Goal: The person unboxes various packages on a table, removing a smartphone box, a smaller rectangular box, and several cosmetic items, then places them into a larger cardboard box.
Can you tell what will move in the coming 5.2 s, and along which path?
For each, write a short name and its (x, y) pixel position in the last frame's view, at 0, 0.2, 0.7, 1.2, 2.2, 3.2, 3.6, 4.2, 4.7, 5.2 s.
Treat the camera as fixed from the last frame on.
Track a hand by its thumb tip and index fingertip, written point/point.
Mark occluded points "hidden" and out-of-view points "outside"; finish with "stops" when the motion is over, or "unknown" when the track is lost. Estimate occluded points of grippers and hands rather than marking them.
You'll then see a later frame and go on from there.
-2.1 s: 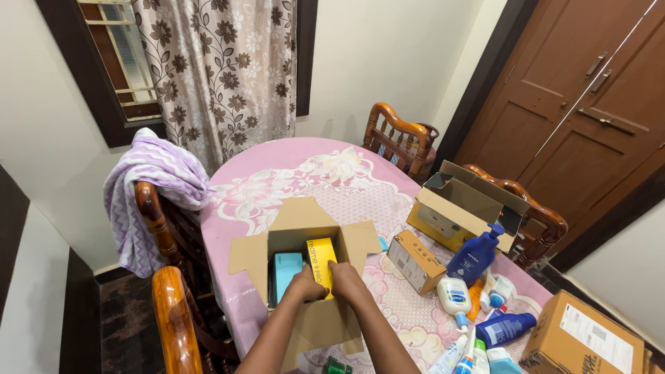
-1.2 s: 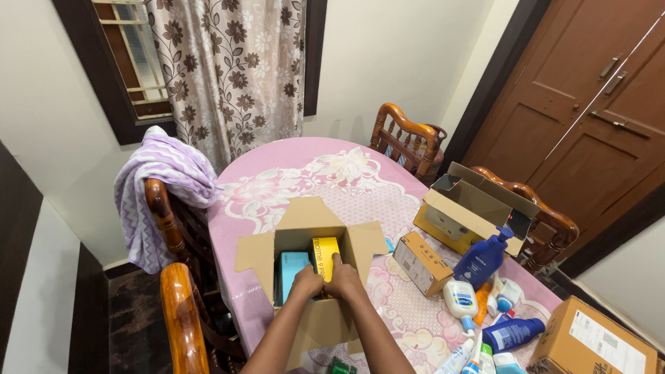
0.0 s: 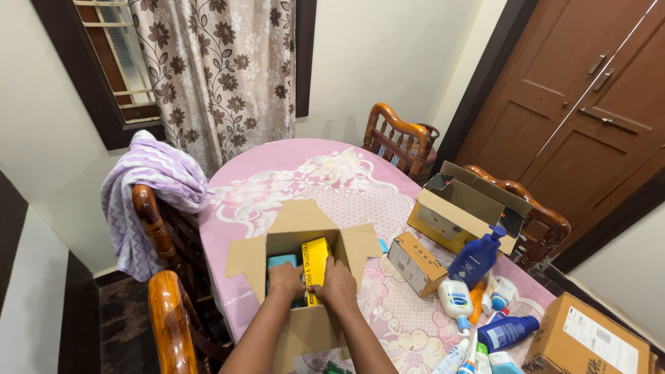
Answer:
turquoise smartphone box: (283, 277) (280, 276) (284, 278) (284, 278) (285, 278) (287, 276) (286, 277) (285, 277) (285, 274) (280, 251)
left hand: (304, 288)/(300, 273) (304, 290)/(295, 273) (318, 259)/(307, 267) (320, 267)/(296, 266) (302, 276)/(298, 266) (304, 298)/(291, 251) (312, 294)/(287, 249) (310, 295)/(284, 252) (310, 282)/(286, 242) (291, 244)/(264, 215)
right hand: (308, 290)/(329, 265) (308, 291)/(328, 265) (309, 293)/(320, 261) (329, 273)/(321, 265) (309, 291)/(320, 261) (327, 279)/(319, 268) (308, 291)/(323, 263) (307, 297)/(317, 265) (312, 285)/(328, 258) (313, 283)/(327, 258)

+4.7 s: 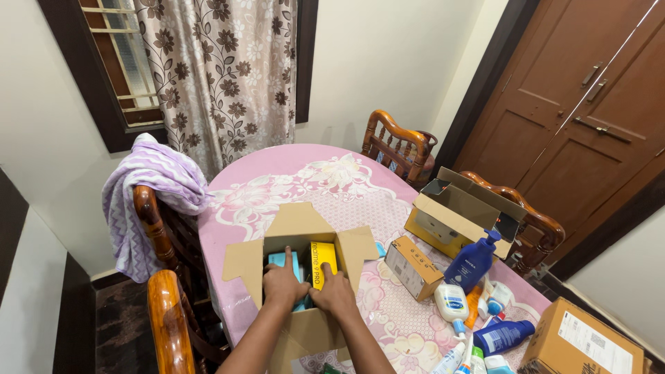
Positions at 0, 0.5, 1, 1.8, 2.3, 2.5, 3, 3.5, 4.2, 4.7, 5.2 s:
yellow and black smartphone box: (324, 267) (320, 268) (294, 278) (271, 300) (274, 300) (273, 302) (281, 298) (281, 298) (283, 277) (282, 275) (277, 274)
turquoise smartphone box: (284, 277) (279, 254) (261, 242) (258, 242) (262, 244) (263, 246) (277, 246) (307, 260) (315, 267) stops
left hand: (308, 286)/(285, 246) (290, 247)/(264, 219) (267, 238)/(242, 209) (266, 242)/(243, 214) (270, 244)/(248, 217) (270, 245)/(248, 219) (278, 245)/(258, 223) (303, 256)/(278, 235) (291, 285)/(292, 270) (292, 298)/(294, 289) (283, 293)/(284, 292)
right hand: (310, 288)/(326, 262) (311, 286)/(325, 263) (282, 295)/(297, 270) (260, 262)/(247, 258) (270, 266)/(266, 276) (270, 272)/(265, 276) (315, 264)/(309, 259) (326, 248)/(319, 263) (328, 254)/(328, 263) stops

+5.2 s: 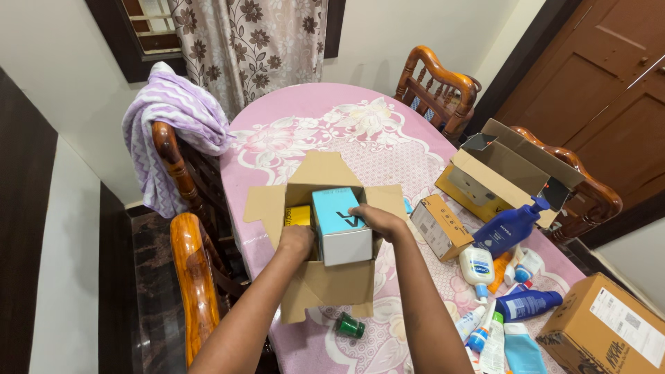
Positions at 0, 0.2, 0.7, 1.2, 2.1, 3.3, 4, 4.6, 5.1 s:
yellow and black smartphone box: (298, 222) (298, 222) (300, 222) (307, 234) (307, 234) (324, 226) (334, 229) (339, 228) (337, 239)
turquoise smartphone box: (341, 224) (340, 225) (338, 223) (342, 228) (342, 192) (278, 176) (284, 183) (296, 191) (311, 203)
left hand: (303, 240)/(304, 239) (302, 242)/(305, 240) (311, 241)/(309, 229) (321, 219)/(324, 201) (311, 184)/(315, 197) (273, 173)/(245, 158) (283, 181)/(253, 161) (296, 189)/(271, 165) (319, 204)/(277, 175)
right hand: (352, 210)/(351, 218) (349, 208)/(351, 220) (349, 202)/(351, 200) (324, 229)/(350, 199) (376, 195)/(375, 196) (319, 214)/(338, 208) (326, 233)/(339, 206) (334, 229)/(339, 210) (309, 230)/(333, 187)

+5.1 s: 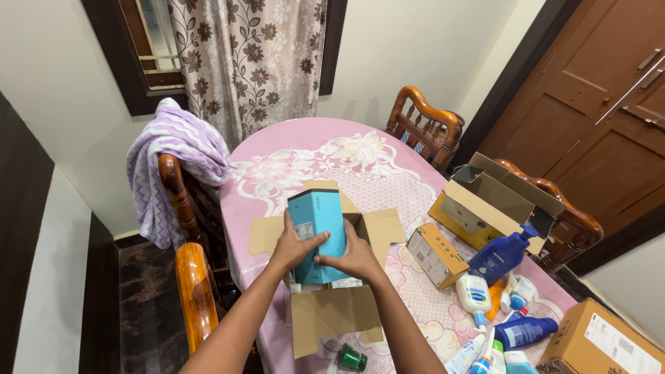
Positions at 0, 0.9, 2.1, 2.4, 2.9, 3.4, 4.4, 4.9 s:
turquoise smartphone box: (319, 235) (324, 244) (321, 242) (319, 247) (307, 264) (308, 270) (309, 263) (309, 263)
left hand: (327, 236)/(286, 208) (294, 240)/(285, 216) (291, 240)/(290, 213) (288, 240)/(290, 215) (292, 238)/(296, 218) (297, 245)/(298, 218) (291, 244)/(293, 217) (322, 241)/(324, 215)
right hand: (319, 262)/(340, 220) (325, 265)/(350, 228) (301, 228)/(341, 183) (306, 226)/(326, 198) (296, 238)/(323, 220) (319, 302)/(313, 248) (354, 264)/(355, 253) (372, 263)/(369, 252)

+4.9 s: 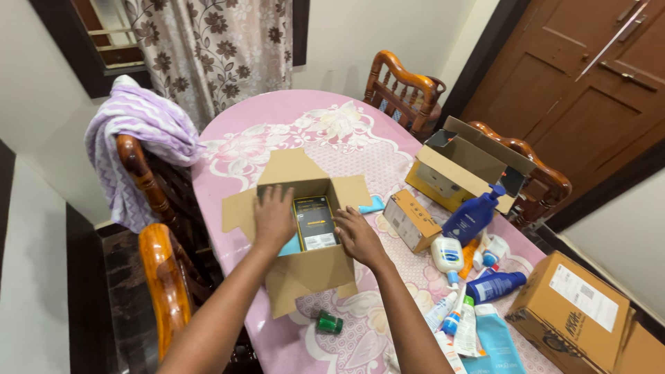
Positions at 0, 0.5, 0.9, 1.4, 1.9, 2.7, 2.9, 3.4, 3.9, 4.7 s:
small brown box with white label: (412, 220) (416, 216) (415, 215) (411, 217) (420, 228) (323, 204) (303, 212) (291, 215) (283, 219) (285, 223)
left hand: (287, 213)/(287, 187) (389, 222)/(392, 200) (404, 234)/(409, 213) (404, 239)/(408, 219) (406, 223)/(408, 204) (305, 186)/(295, 181) (283, 195)/(275, 197) (278, 210)/(265, 196) (268, 222)/(265, 205) (294, 244)/(277, 204)
right hand: (337, 231)/(335, 220) (392, 226)/(391, 216) (416, 234)/(420, 218) (412, 238)/(426, 221) (444, 218)/(449, 220) (350, 210)/(356, 198) (319, 218)/(328, 201) (307, 219)/(307, 208) (292, 238)/(302, 212) (300, 231)/(302, 211)

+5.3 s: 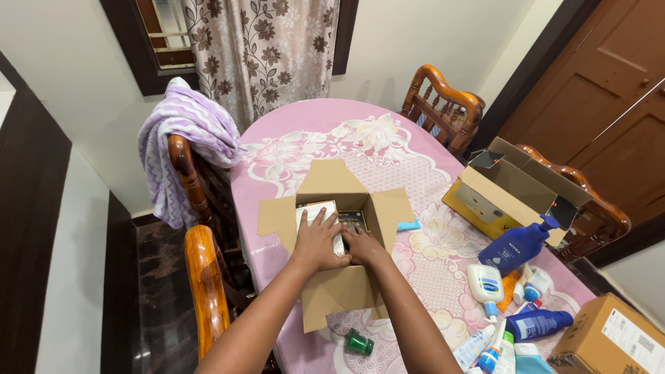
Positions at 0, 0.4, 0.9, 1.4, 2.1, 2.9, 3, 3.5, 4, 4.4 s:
left hand: (349, 262)/(341, 225) (344, 258)/(341, 226) (342, 248)/(339, 225) (349, 246)/(346, 213) (297, 223)/(292, 201) (296, 224)/(294, 203) (297, 223)/(294, 203) (302, 223)/(302, 199) (317, 224)/(309, 199) (322, 229)/(307, 199)
right hand: (344, 258)/(341, 225) (338, 258)/(343, 229) (339, 266)/(339, 233) (356, 235)/(352, 223) (327, 230)/(338, 224) (307, 230)/(328, 206) (304, 232)/(325, 206) (310, 227)/(329, 202) (336, 249)/(335, 233) (331, 243)/(333, 225)

